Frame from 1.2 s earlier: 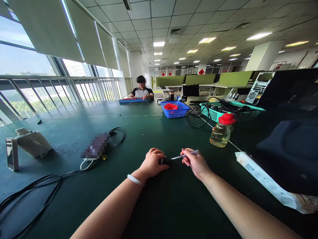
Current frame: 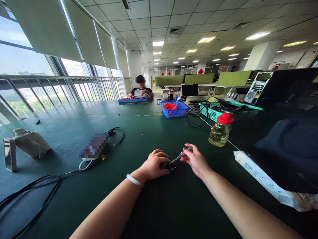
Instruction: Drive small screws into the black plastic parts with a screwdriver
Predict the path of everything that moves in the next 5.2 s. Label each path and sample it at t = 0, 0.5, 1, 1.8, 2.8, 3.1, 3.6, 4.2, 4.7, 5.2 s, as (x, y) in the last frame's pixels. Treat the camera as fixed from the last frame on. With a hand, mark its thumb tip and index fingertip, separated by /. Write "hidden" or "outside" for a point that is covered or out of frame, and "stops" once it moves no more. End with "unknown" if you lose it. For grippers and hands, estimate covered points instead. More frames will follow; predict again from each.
slim screwdriver with clear handle: (181, 155) (185, 157) (177, 159) (179, 155) (172, 159) (176, 155) (176, 153) (186, 151) (190, 160) (189, 161)
black plastic housing: (165, 165) (164, 160) (165, 161) (166, 161) (164, 160) (165, 160) (164, 156) (165, 157) (173, 166) (119, 169)
left hand: (170, 174)/(172, 164) (167, 165)/(168, 157) (167, 166)/(167, 157) (167, 166)/(166, 157) (168, 167)/(165, 157) (167, 166)/(166, 158) (167, 159)/(167, 150) (168, 158)/(166, 152) (177, 172)/(177, 167) (122, 170)/(123, 166)
right hand: (181, 148)/(185, 145) (184, 147)/(186, 140) (178, 158)/(171, 151) (180, 153)/(177, 146) (172, 160)/(166, 155) (178, 155)/(173, 149) (180, 153)/(176, 145) (189, 146)/(190, 138) (187, 148)/(185, 142) (186, 147)/(184, 143)

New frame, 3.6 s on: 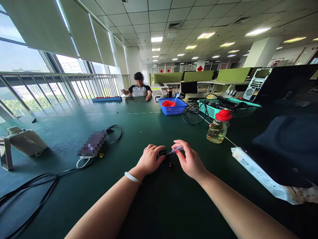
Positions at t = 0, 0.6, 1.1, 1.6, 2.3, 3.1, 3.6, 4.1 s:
slim screwdriver with clear handle: (174, 150) (184, 148) (187, 157) (187, 158) (188, 166) (190, 165) stops
black plastic housing: (162, 153) (163, 155) (171, 163) (117, 167) (96, 170) (100, 167) stops
left hand: (165, 156)/(165, 148) (166, 155)/(164, 150) (175, 169)/(175, 164) (120, 168)/(121, 163) (101, 172)/(101, 160) (103, 168)/(104, 161) stops
right hand: (177, 150)/(173, 142) (187, 143)/(188, 135) (185, 145)/(183, 140) (184, 145)/(182, 140) (184, 152)/(183, 146) stops

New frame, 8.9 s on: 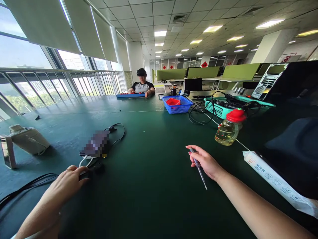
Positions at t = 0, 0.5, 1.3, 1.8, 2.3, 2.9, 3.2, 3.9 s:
slim screwdriver with clear handle: (199, 169) (199, 169) (199, 169) (195, 162) (189, 172) (173, 176) (174, 178) (182, 169)
black plastic housing: (85, 175) (98, 165) (99, 167) (166, 165) (167, 157) stops
left hand: (88, 175)/(88, 169) (103, 168)/(104, 160) (103, 168)/(102, 162) (167, 170)/(170, 161) (172, 163)/(171, 150) (170, 162)/(170, 155) stops
right hand: (188, 152)/(186, 148) (188, 152)/(186, 148) (188, 153)/(186, 148) (194, 148)/(193, 147) (186, 173)/(182, 172) (175, 186)/(169, 188) (174, 187)/(169, 188) (182, 170)/(175, 167)

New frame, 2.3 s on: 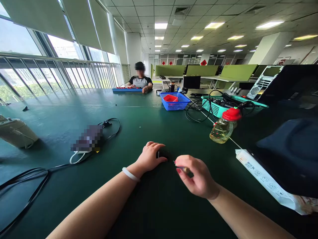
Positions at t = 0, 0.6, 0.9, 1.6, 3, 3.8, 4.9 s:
slim screwdriver with clear handle: (183, 169) (167, 172) (167, 174) (176, 165) (175, 170) (178, 163) (177, 164)
right hand: (180, 170)/(175, 168) (168, 182)/(162, 185) (167, 183)/(162, 184) (176, 166)/(169, 164) (173, 169)/(171, 173) (177, 162)/(173, 162) (176, 163)/(175, 167)

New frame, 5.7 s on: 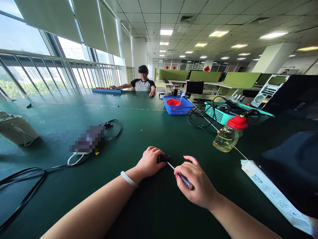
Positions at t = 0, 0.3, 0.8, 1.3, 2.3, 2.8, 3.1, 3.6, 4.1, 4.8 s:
slim screwdriver with clear handle: (180, 175) (180, 176) (177, 180) (177, 181) (178, 178) (179, 179) (179, 178) (180, 176) (179, 177) (181, 175)
right hand: (179, 175)/(177, 178) (180, 176)/(177, 179) (176, 180)/(172, 183) (177, 179)/(174, 184) (177, 177)/(174, 181) (178, 178)/(175, 181) (179, 176)/(176, 180) (178, 174)/(176, 178) stops

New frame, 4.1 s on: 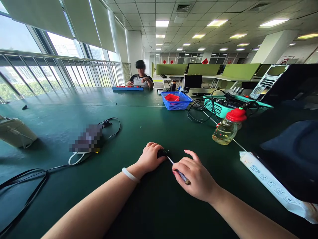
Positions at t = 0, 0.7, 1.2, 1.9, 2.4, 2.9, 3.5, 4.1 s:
slim screwdriver with clear handle: (178, 171) (180, 169) (180, 166) (188, 153) (189, 153) (188, 155) (188, 155) (188, 151)
right hand: (176, 169)/(174, 172) (178, 168)/(176, 171) (179, 165)/(177, 169) (189, 149)/(188, 152) (189, 148)/(188, 152) (188, 149)/(189, 153) (187, 151)/(186, 156) (185, 152)/(184, 150)

